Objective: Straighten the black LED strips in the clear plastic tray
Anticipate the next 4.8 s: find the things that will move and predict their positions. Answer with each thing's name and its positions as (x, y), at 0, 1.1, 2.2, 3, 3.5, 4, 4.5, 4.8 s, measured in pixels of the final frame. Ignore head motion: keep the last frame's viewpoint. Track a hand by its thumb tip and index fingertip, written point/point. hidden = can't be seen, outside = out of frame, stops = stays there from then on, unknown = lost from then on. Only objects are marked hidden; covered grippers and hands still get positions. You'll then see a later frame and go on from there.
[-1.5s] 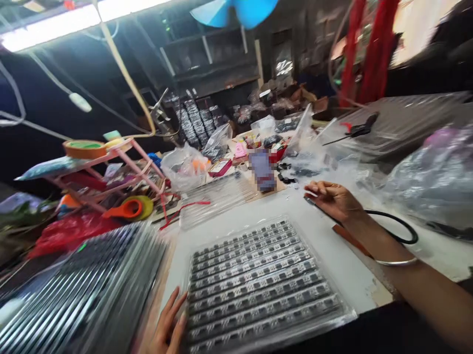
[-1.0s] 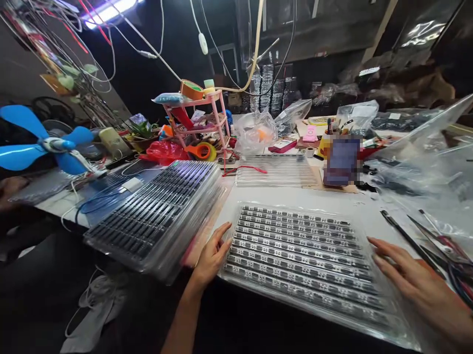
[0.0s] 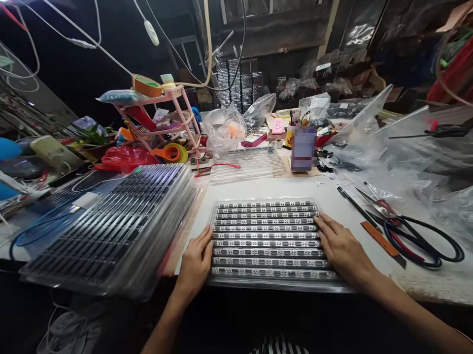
clear plastic tray of black LED strips: (268, 240) (266, 218) (263, 240) (270, 236) stops
clear ribbed plastic tray cover: hidden (266, 218) (261, 239) (116, 175) (130, 205) stops
right hand: (323, 233)/(315, 218) (323, 194)/(331, 209) (320, 241)/(312, 223) (346, 237)/(337, 226) (344, 240)/(334, 229) (325, 236)/(315, 223) (313, 200)/(305, 196) (320, 199)/(312, 194)

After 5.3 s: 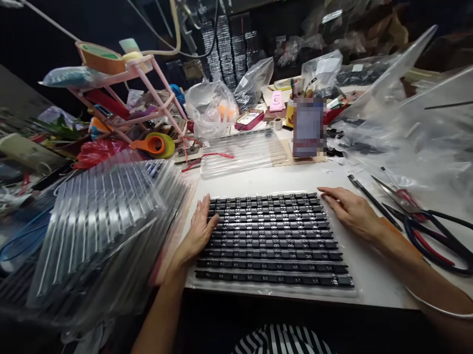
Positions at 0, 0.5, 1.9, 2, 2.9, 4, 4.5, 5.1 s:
orange-handled blade tool: (393, 222) (393, 222) (393, 222) (393, 222) hidden (241, 203) (237, 202) (237, 202)
left hand: (218, 214)/(207, 196) (200, 211)/(202, 199) (215, 231)/(208, 207) (211, 230)/(206, 207) (212, 240)/(208, 217) (245, 265)/(236, 232) stops
right hand: (325, 197)/(316, 191) (326, 201)/(321, 188) (338, 229)/(336, 214) (337, 229)/(335, 213) (400, 234)/(403, 238) (229, 212)/(235, 182) (226, 210)/(232, 190) (224, 212)/(232, 190)

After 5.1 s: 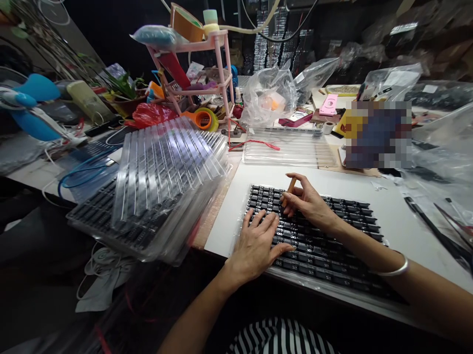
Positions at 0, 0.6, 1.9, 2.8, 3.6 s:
orange-handled blade tool: (290, 189) (290, 188) (432, 221) (312, 207) (433, 229)
left hand: (293, 247)/(281, 219) (293, 246)/(282, 219) (285, 242)/(278, 216) (313, 262)/(294, 227) (291, 259)/(275, 221)
right hand: (283, 193)/(286, 177) (286, 192)/(285, 173) (425, 219)/(442, 185) (308, 209)/(315, 199) (432, 232)/(454, 201)

